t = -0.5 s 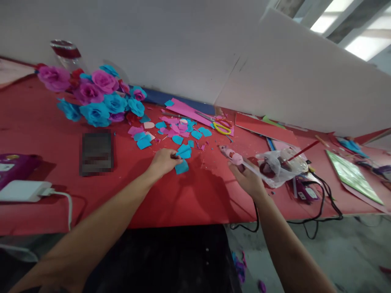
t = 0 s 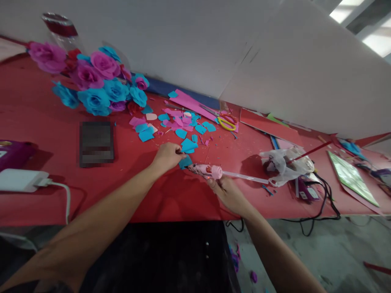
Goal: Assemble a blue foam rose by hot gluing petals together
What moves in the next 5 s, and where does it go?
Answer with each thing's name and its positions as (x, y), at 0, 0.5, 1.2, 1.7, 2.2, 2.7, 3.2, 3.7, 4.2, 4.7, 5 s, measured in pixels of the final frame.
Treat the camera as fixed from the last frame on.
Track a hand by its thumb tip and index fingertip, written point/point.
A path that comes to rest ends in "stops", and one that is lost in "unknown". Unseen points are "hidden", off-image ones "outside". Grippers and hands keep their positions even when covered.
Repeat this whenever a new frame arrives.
pink hot glue gun: (208, 172) (206, 171) (211, 168) (212, 170) (228, 146) (233, 150) stops
blue foam rose on a stem: (188, 147) (188, 147) (188, 147) (188, 147) (172, 130) (187, 126) (178, 111) (186, 114) (192, 125) (189, 121) (188, 118)
blue foam petal: (185, 163) (185, 163) (185, 163) (185, 163) (185, 163) (198, 144) (212, 124) (208, 126) (202, 126) (211, 123) (202, 125)
left hand: (185, 156)/(181, 159) (185, 157)/(180, 159) (186, 157)/(179, 160) (186, 156)/(180, 159) (181, 143)/(180, 144) (195, 138)/(192, 139) (184, 122)/(187, 127) (192, 131)/(195, 140) (197, 138)/(194, 151) (192, 132)/(186, 132) (191, 130)/(188, 133)
right hand: (208, 178)/(197, 175) (205, 177)/(197, 171) (211, 173)/(201, 172) (210, 177)/(207, 175) (236, 153)/(232, 146) (196, 141)/(192, 144) (223, 120)/(221, 124) (224, 119)/(220, 125) (218, 121)/(216, 126) (227, 118)/(224, 123) (218, 120)/(215, 126)

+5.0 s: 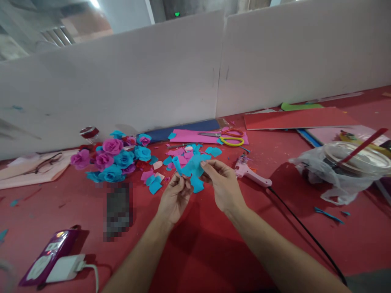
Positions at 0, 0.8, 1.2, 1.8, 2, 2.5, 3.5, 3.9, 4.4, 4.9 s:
blue foam rose on a stem: (178, 165) (189, 170) (189, 170) (188, 171) (189, 172) (190, 174) (187, 173) (188, 173) (193, 178) (190, 176)
left hand: (184, 177)/(183, 180) (191, 181)/(189, 182) (191, 181)/(189, 184) (187, 180)/(186, 184) (187, 180)/(186, 184) (189, 182)/(187, 186) (188, 182)/(186, 184) (188, 182)/(186, 183) (192, 184)/(191, 186) (190, 184)/(189, 186)
right hand: (202, 162)/(204, 167) (198, 166)/(197, 170) (198, 169)/(196, 170) (190, 178)/(188, 174) (188, 179)/(187, 175) (189, 181)/(189, 183) (191, 181)/(187, 174) (197, 172)/(197, 162) (188, 188)/(188, 178) (198, 176)/(194, 162)

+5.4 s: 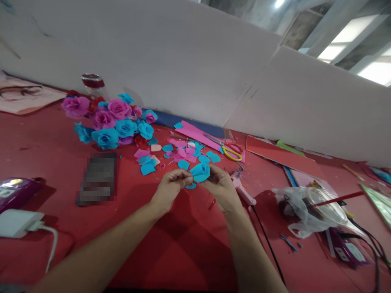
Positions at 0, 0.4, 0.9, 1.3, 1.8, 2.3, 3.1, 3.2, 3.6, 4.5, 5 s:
blue foam rose on a stem: (200, 172) (200, 170) (201, 170) (198, 166) (200, 165) (198, 166) (196, 169) (195, 169) (196, 175) (198, 181) (198, 175)
left hand: (195, 179)/(192, 180) (194, 180)/(194, 179) (192, 181)/(194, 178) (193, 178)/(193, 176) (189, 172)/(190, 168) (189, 172)/(190, 171) (191, 176)/(193, 170) (191, 178)/(194, 172) (191, 176)/(192, 174) (190, 181)/(193, 182) (189, 178)/(191, 174)

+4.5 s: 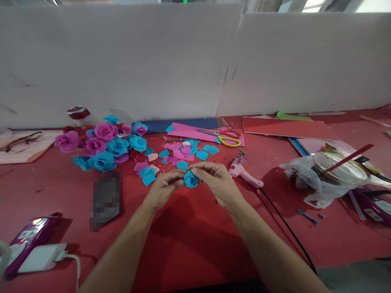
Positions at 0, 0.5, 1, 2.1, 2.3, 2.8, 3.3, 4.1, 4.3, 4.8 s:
pink hot glue gun: (243, 173) (243, 173) (243, 173) (243, 173) (243, 173) (243, 173) (236, 166) (216, 185) (208, 183) (206, 182)
blue foam rose on a stem: (191, 179) (190, 173) (183, 166) (185, 165) (184, 167) (187, 162) (181, 159) (182, 160) (184, 161) (188, 161)
left hand: (185, 182)/(189, 181) (184, 179)/(185, 174) (183, 175)/(181, 166) (182, 175)/(183, 167) (180, 175)/(180, 165) (188, 176)/(189, 172) (181, 170)/(181, 169) (181, 172)/(182, 171) stops
right hand: (193, 169)/(189, 171) (198, 165)/(194, 161) (185, 178)/(182, 173) (185, 175)/(185, 175) (184, 175)/(184, 175) (191, 170)/(188, 166) (245, 177)/(244, 165) (209, 196)/(205, 188) (199, 194)/(197, 187) (199, 191)/(195, 183)

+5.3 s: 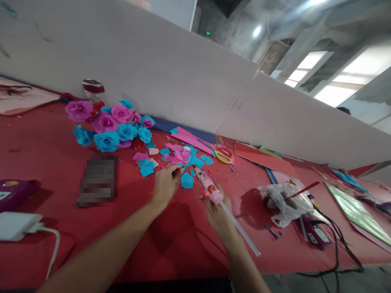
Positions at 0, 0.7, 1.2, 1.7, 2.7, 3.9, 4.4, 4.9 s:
pink hot glue gun: (209, 186) (206, 187) (206, 187) (223, 181) (232, 185) stops
blue foam rose on a stem: (192, 161) (193, 161) (195, 161) (191, 163) (149, 135) (178, 165) (172, 164) (168, 160)
blue foam petal: (187, 181) (187, 181) (187, 181) (187, 181) (187, 181) (183, 193) stops
blue foam petal: hidden hidden hidden hidden (201, 161) (201, 161) (201, 161) (188, 168)
left hand: (182, 169)/(186, 169) (184, 169)/(187, 167) (185, 169)/(188, 170) (187, 169)/(185, 166) (151, 145)/(145, 145) (187, 173)/(185, 173) (175, 169)/(167, 176) (181, 166)/(179, 162)
right hand: (201, 193)/(201, 185) (198, 194)/(200, 190) (200, 195)/(199, 189) (235, 189)/(227, 182) (190, 175)/(188, 174) (190, 168)/(188, 173) (202, 167)/(199, 166) (194, 167)/(193, 169)

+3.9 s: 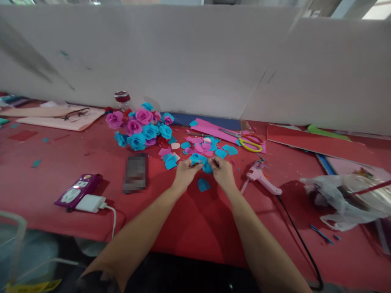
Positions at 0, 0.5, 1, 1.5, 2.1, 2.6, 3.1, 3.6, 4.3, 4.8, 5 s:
pink hot glue gun: (260, 177) (260, 177) (260, 177) (260, 177) (260, 177) (260, 177) (260, 177) (256, 174) (239, 200) (237, 197) (239, 194)
blue foam rose on a stem: (195, 160) (190, 159) (185, 155) (183, 153) (183, 152) (185, 154) (185, 155) (211, 177) (212, 172) (214, 175) (213, 175)
blue foam petal: (221, 153) (221, 153) (207, 161) (198, 164) (197, 165) (208, 156) (208, 168) (197, 165) stops
left hand: (204, 166)/(203, 166) (193, 163)/(186, 170) (198, 160)/(197, 156) (200, 161)/(192, 166) (200, 162)/(196, 161) (198, 166)/(194, 164) (207, 168)/(203, 168) (213, 187)/(211, 186) (211, 186)/(208, 184) (209, 191)/(207, 185) (210, 191)/(207, 185)
right hand: (208, 161)/(207, 166) (222, 160)/(219, 158) (213, 160)/(212, 162) (217, 161)/(213, 157) (204, 168)/(204, 160) (219, 156)/(218, 156) (221, 165)/(219, 162) (264, 186)/(264, 175) (240, 207)/(234, 204) (239, 203)/(234, 200) (238, 201)/(234, 194)

